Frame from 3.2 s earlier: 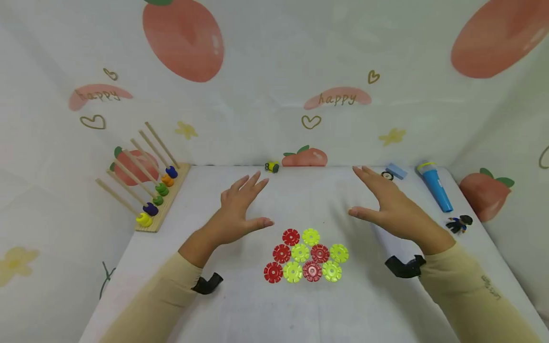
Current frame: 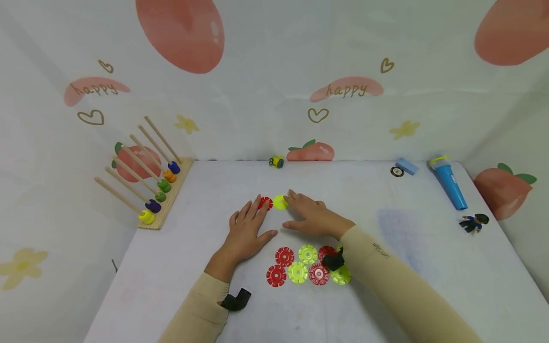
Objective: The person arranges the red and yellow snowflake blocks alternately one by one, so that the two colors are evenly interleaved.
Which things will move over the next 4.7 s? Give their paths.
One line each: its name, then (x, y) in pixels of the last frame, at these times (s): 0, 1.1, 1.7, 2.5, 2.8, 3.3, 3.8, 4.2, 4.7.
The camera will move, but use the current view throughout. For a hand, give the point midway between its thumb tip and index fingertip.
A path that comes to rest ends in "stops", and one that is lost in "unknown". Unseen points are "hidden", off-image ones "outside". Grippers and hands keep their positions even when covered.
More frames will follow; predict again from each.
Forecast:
red snowflake block: (326, 253) (327, 255) (327, 255) (328, 247) (319, 218) (306, 206) (298, 202) stops
right hand: (281, 212) (327, 258) (326, 257) (326, 244) (319, 213) (305, 215) (293, 219) (289, 218) (289, 219)

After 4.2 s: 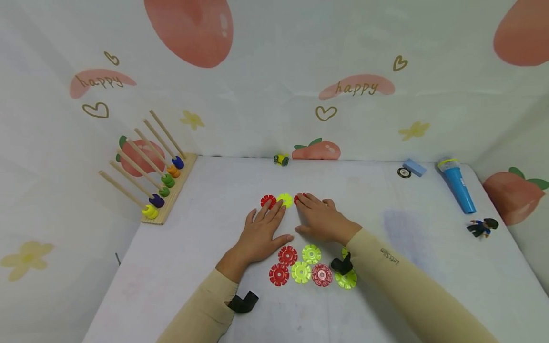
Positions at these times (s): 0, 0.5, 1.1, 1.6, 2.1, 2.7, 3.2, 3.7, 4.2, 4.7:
yellow snowflake block: (347, 252) (347, 252) (347, 252) (347, 252) (347, 252) (354, 254) (335, 211) (320, 201) stops
right hand: (294, 218) (293, 218) (293, 217) (300, 207) (359, 224) (350, 254) (335, 207) (318, 211) (314, 213) (314, 213)

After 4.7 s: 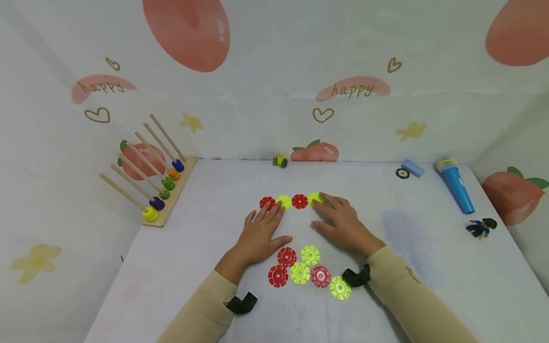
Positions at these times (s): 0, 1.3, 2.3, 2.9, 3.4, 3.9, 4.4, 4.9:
red snowflake block: (320, 276) (320, 282) (337, 197) (332, 199) stops
right hand: (312, 214) (317, 286) (343, 199) (330, 210) (329, 209) (353, 218) (343, 291) (344, 292)

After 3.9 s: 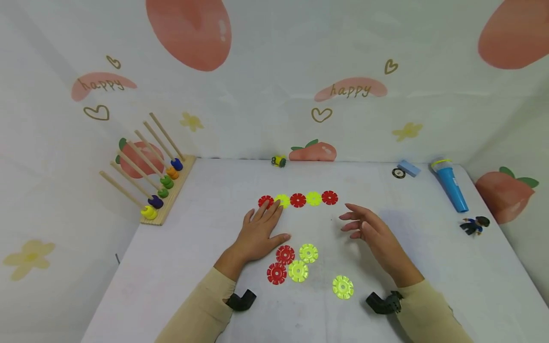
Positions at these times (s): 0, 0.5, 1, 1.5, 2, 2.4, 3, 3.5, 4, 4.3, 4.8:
yellow snowflake block: (343, 287) (343, 288) (345, 288) (355, 215) (351, 195) (346, 196) stops
red snowflake block: (285, 254) (285, 254) (285, 254) (285, 254) (285, 254) (285, 254) (285, 254) (285, 254) (285, 254) (283, 258) (301, 244)
right hand: (351, 216) (341, 287) (342, 288) (361, 211) (352, 199) (341, 207) (340, 209) (339, 205) (289, 251) (282, 260) (305, 240)

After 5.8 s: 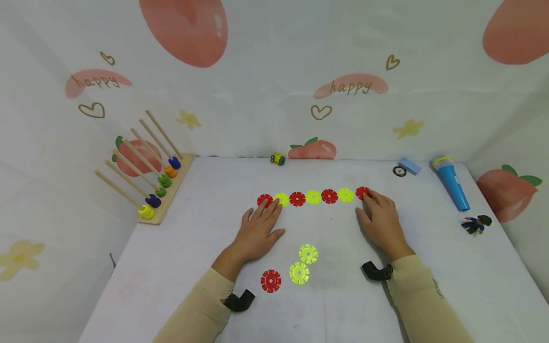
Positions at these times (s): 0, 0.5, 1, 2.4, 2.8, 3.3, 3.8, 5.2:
yellow snowflake block: (308, 254) (308, 254) (308, 254) (308, 254) (313, 256) (370, 207) (385, 194) (379, 194)
right hand: (360, 203) (356, 205) (355, 205) (306, 258) (312, 256) (375, 204) (386, 199) (372, 205)

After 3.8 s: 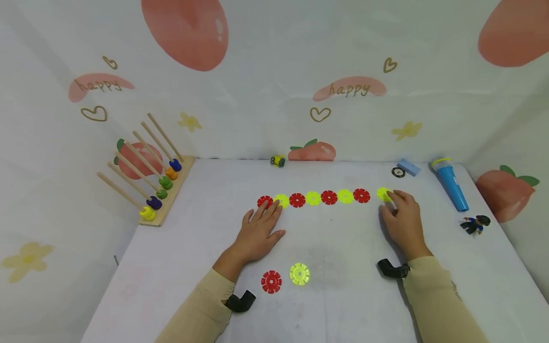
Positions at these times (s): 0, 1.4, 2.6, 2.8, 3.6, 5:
red snowflake block: (271, 282) (271, 282) (271, 282) (271, 282) (271, 282) (308, 251)
right hand: (386, 199) (371, 206) (370, 204) (370, 201) (271, 285) (310, 247)

